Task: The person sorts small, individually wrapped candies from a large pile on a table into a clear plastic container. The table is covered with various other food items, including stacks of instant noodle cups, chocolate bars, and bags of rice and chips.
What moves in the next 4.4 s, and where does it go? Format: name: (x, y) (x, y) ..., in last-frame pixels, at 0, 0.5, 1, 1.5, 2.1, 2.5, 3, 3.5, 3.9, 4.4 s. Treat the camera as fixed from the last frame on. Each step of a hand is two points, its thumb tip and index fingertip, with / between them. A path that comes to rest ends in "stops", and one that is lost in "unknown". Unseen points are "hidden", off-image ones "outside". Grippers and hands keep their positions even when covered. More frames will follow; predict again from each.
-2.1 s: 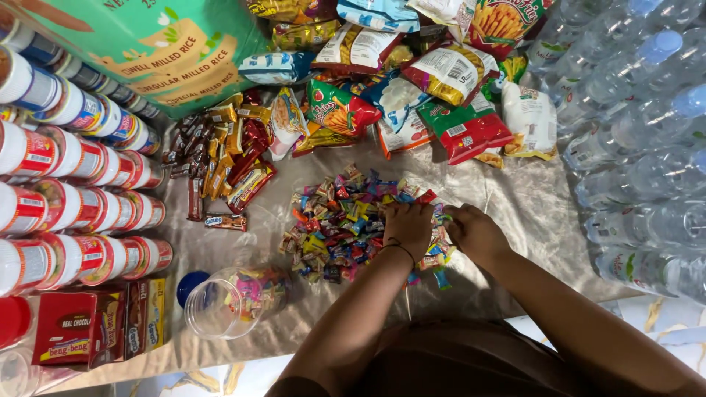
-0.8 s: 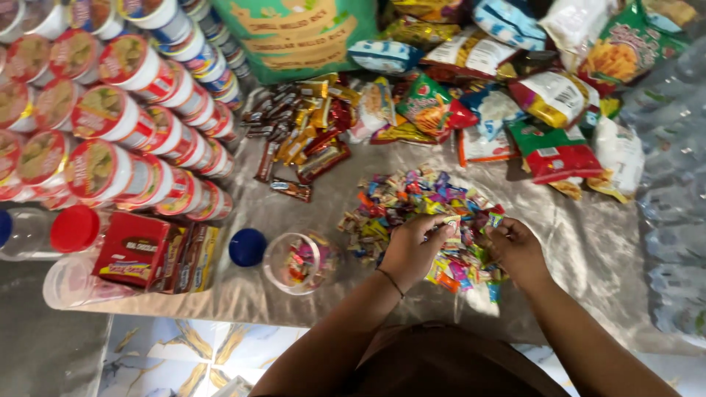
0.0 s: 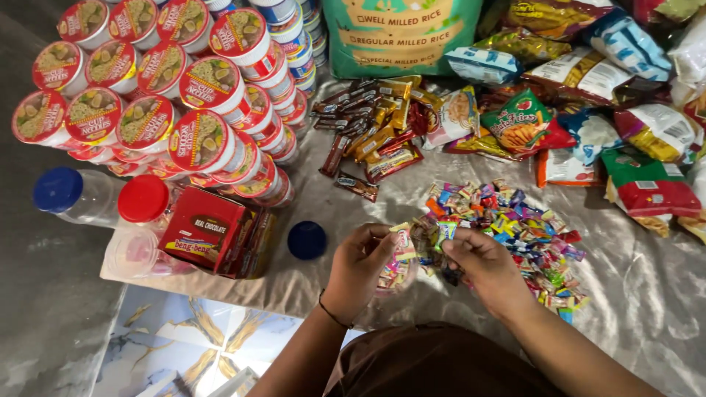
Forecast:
green wrapped candy: (446, 234) (426, 234) (421, 232) (417, 233) hidden hidden hidden hidden hidden hidden
pink, white and yellow wrapped candy: (402, 236) (386, 236) (379, 233) (377, 235) (368, 231) (366, 231) (366, 231) (370, 232) (376, 236) (375, 236)
left hand: (394, 239)/(395, 238) (379, 240)/(379, 239) (372, 240)/(370, 236) (370, 242)/(368, 237) (361, 237)/(359, 233) (359, 238)/(357, 234) (360, 238)/(358, 233) (363, 239)/(360, 236) (370, 245)/(367, 241) (375, 245)/(367, 237)
right hand: (450, 246)/(445, 251) (428, 247)/(426, 247) (427, 244)/(423, 243) (423, 246)/(420, 242) (390, 261)/(394, 253) (381, 267)/(388, 252) (405, 236)/(400, 240) (432, 239)/(416, 214) (441, 249)/(425, 254) (434, 238)/(421, 241)

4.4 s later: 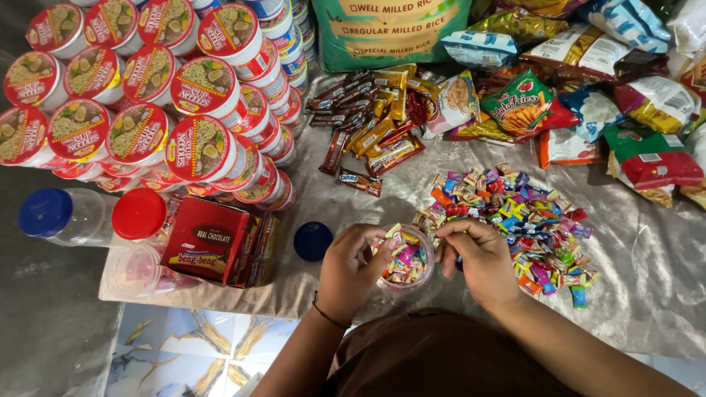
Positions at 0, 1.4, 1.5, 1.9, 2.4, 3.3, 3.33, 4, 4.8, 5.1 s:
yellow and blue wrapped candy: hidden hidden hidden hidden hidden hidden hidden hidden (501, 194) (516, 194)
cream and pink wrapped candy: hidden hidden hidden hidden hidden hidden hidden (553, 205) (513, 187) (513, 180)
left hand: (395, 245)/(386, 237) (398, 250)/(394, 241) (399, 251)/(395, 241) (395, 252)/(409, 231) (522, 248)/(531, 249) (524, 214)/(520, 202) (526, 216)/(521, 202) (539, 207)/(542, 205) (503, 204)/(498, 204) (518, 208)/(505, 203)
right hand: (451, 232)/(438, 237) (453, 235)/(440, 238) (454, 235)/(439, 238) (463, 237)/(449, 240) (539, 229)/(531, 217) (550, 210)/(549, 199) (549, 211)/(550, 200) (557, 214)/(559, 206) (518, 203)/(515, 195) (519, 203)/(518, 192)

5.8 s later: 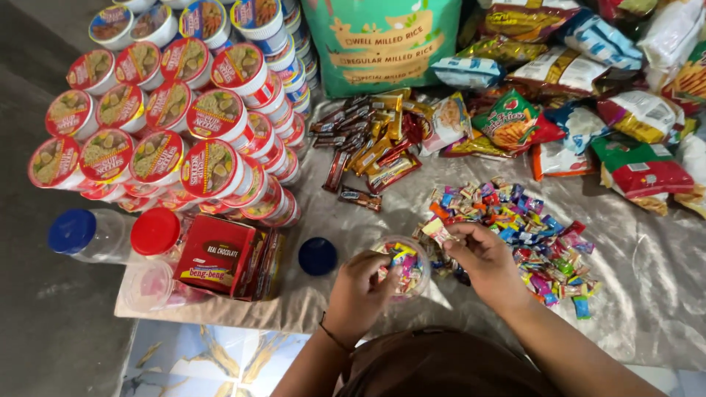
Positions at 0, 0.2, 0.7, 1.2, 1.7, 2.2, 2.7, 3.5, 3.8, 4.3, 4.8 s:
cream and pink wrapped candy: (437, 232) (429, 235) (422, 240) (416, 241) hidden hidden hidden hidden hidden hidden hidden
left hand: (400, 272)/(391, 266) (398, 270)/(388, 265) (397, 262)/(389, 259) (392, 257)/(384, 254) (394, 259)/(384, 255) (395, 261)/(387, 255) (396, 261)/(389, 255) (396, 260)/(394, 251) (396, 260)/(395, 254) (411, 258)/(410, 253) (544, 235)/(554, 226)
right hand: (448, 245)/(445, 237) (441, 249)/(439, 238) (434, 254)/(432, 240) (427, 256)/(427, 245) (420, 265)/(420, 254) (422, 265)/(420, 255) (423, 264)/(420, 255) (425, 264)/(420, 256) (427, 265)/(423, 256) (442, 270)/(436, 261) (552, 255)/(548, 241)

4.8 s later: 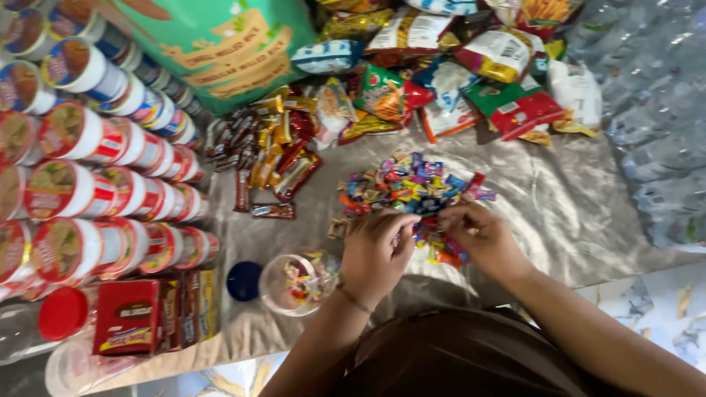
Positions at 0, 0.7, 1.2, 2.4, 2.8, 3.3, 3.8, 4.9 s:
bright pink wrapped candy: hidden hidden hidden (337, 256) (284, 278) (276, 278) stops
purple wrapped candy: hidden hidden (490, 196) (378, 230) (331, 250) (317, 259) (314, 266) (302, 289)
left hand: (409, 228)/(415, 217) (463, 191)/(461, 187) (470, 191)/(467, 185) (329, 272)/(323, 264) (287, 290)/(280, 295) (280, 293)/(271, 292) (274, 291)/(268, 269) (275, 291)/(273, 274)
right hand: (451, 228)/(444, 216) (489, 193)/(486, 184) (493, 202)/(496, 194) (391, 236)/(386, 227) (345, 256)/(345, 248) (328, 267)/(327, 257) (327, 273)/(325, 263) (316, 295)/(310, 287)

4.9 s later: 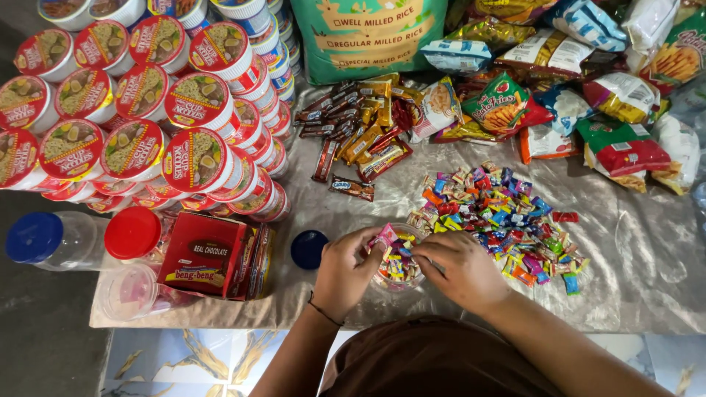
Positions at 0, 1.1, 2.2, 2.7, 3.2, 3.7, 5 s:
bright pink wrapped candy: (385, 236) (390, 239) (390, 238) (392, 239) (392, 237) (403, 247) hidden
left hand: (384, 246)/(382, 230) (389, 250)/(387, 231) (389, 249)/(387, 232) (390, 250)/(383, 240) (390, 246)/(383, 236) (387, 258)/(393, 244) (568, 250)/(572, 237)
right hand: (418, 261)/(415, 252) (421, 263)/(417, 252) (421, 262)/(419, 253) (423, 262)/(424, 235) (459, 250)/(454, 247) (455, 254)/(450, 254) (590, 250)/(585, 242)

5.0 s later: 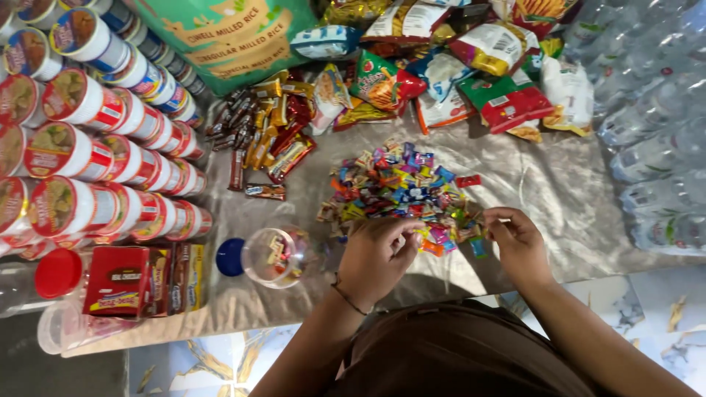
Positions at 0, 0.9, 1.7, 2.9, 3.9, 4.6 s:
cream and brown wrapped candy: hidden (475, 228) (474, 210) (315, 237) hidden hidden
left hand: (418, 240)/(420, 227) (446, 228)/(449, 217) (443, 215)/(440, 214) (249, 267)/(250, 260) (246, 258)/(253, 247) (247, 266)/(256, 255)
right hand: (492, 222)/(487, 215) (471, 236)/(471, 222) (489, 217)/(485, 216) (331, 243)/(327, 239) (325, 247)/(319, 242) (330, 239)/(323, 237)

